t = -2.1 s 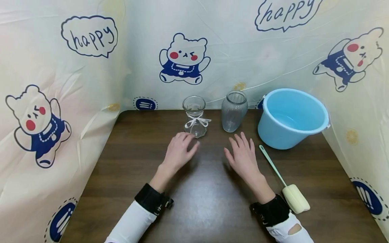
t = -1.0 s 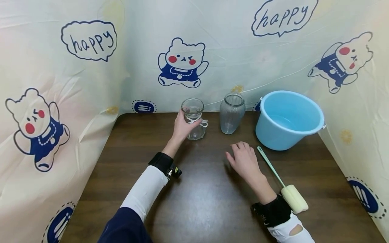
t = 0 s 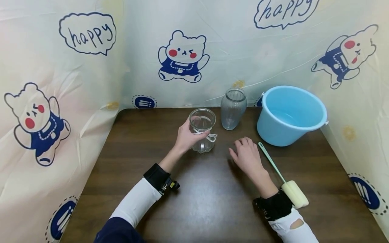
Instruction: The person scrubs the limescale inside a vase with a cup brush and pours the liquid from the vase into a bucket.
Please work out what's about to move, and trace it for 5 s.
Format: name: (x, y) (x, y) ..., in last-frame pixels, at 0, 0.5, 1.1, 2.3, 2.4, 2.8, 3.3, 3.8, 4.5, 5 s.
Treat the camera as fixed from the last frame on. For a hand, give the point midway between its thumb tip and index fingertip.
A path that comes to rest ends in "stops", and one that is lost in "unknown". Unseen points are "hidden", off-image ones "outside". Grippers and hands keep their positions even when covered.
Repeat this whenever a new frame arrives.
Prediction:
clear glass vase with white ribbon: (202, 132) (210, 144) (215, 150) stops
sponge cup brush with green handle: (283, 180) (283, 180) (283, 180) (283, 180) (283, 180) (281, 179) (283, 178) (268, 161) (253, 130) (246, 103)
left hand: (199, 125) (207, 137) (212, 144) (189, 144) (186, 143) (179, 143) (180, 145) (180, 145) (182, 146) (183, 148)
right hand: (227, 147) (227, 147) (228, 150) (251, 150) (255, 151) (264, 162) (265, 161) (255, 144) (248, 116) (244, 91)

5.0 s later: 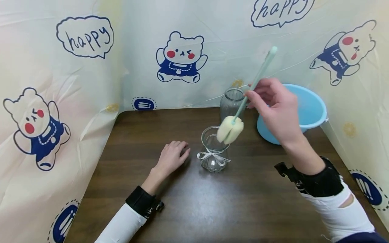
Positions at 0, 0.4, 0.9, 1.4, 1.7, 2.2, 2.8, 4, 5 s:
sponge cup brush with green handle: (244, 103) (223, 115) (219, 126) (217, 135) (218, 137) (220, 139) (220, 139) (220, 139) (216, 140)
left hand: (183, 148) (182, 149) (182, 149) (181, 149) (181, 149) (182, 149) (182, 149) (194, 148) (212, 144)
right hand: (243, 91) (218, 106) (212, 125) (212, 133) (212, 132) (216, 128) (228, 119) (226, 119) (210, 133)

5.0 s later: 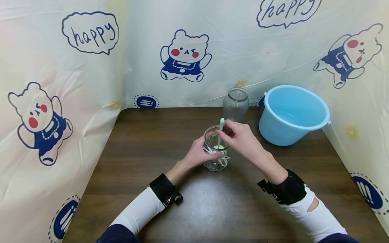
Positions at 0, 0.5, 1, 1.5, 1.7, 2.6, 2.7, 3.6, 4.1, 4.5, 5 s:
sponge cup brush with green handle: (219, 139) (219, 134) (220, 136) (219, 134) (217, 139) (218, 138) (221, 135) (220, 135) (217, 142) (220, 138) (221, 130)
right hand: (213, 132) (215, 124) (215, 126) (212, 125) (211, 132) (211, 129) (214, 125) (211, 127) (207, 135) (211, 130) (212, 120)

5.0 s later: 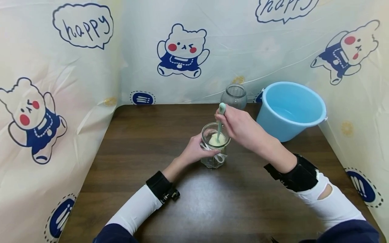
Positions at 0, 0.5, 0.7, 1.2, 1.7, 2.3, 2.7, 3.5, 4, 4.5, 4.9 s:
sponge cup brush with green handle: (219, 128) (219, 130) (220, 127) (217, 128) (219, 124) (218, 130) (215, 135) (213, 133) (215, 130) (212, 139) (214, 131)
right hand: (211, 118) (211, 121) (213, 118) (209, 119) (215, 109) (213, 119) (209, 126) (207, 125) (208, 121) (205, 132) (206, 123)

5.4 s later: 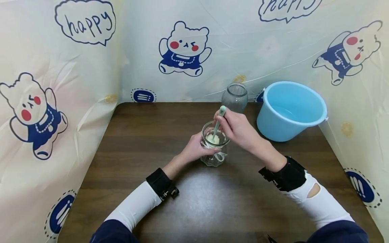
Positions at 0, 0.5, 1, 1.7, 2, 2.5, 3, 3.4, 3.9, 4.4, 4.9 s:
sponge cup brush with green handle: (216, 128) (217, 133) (216, 131) (218, 130) (220, 125) (218, 135) (221, 131) (220, 130) (219, 137) (221, 129) (221, 127)
right hand: (210, 119) (209, 124) (208, 123) (211, 120) (213, 116) (212, 126) (212, 122) (212, 120) (213, 129) (215, 120) (217, 117)

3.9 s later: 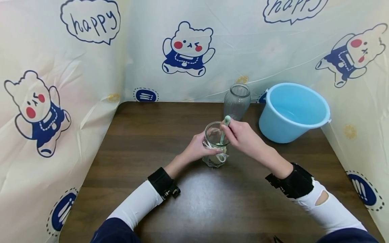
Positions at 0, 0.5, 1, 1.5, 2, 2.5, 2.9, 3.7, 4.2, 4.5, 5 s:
sponge cup brush with green handle: (222, 137) (224, 129) (225, 127) (224, 131) (222, 130) (225, 127) (220, 135) (224, 129) (221, 138) (225, 130) (224, 127)
right hand: (216, 130) (218, 121) (221, 118) (219, 121) (217, 121) (221, 116) (215, 125) (218, 120) (216, 129) (219, 121) (216, 118)

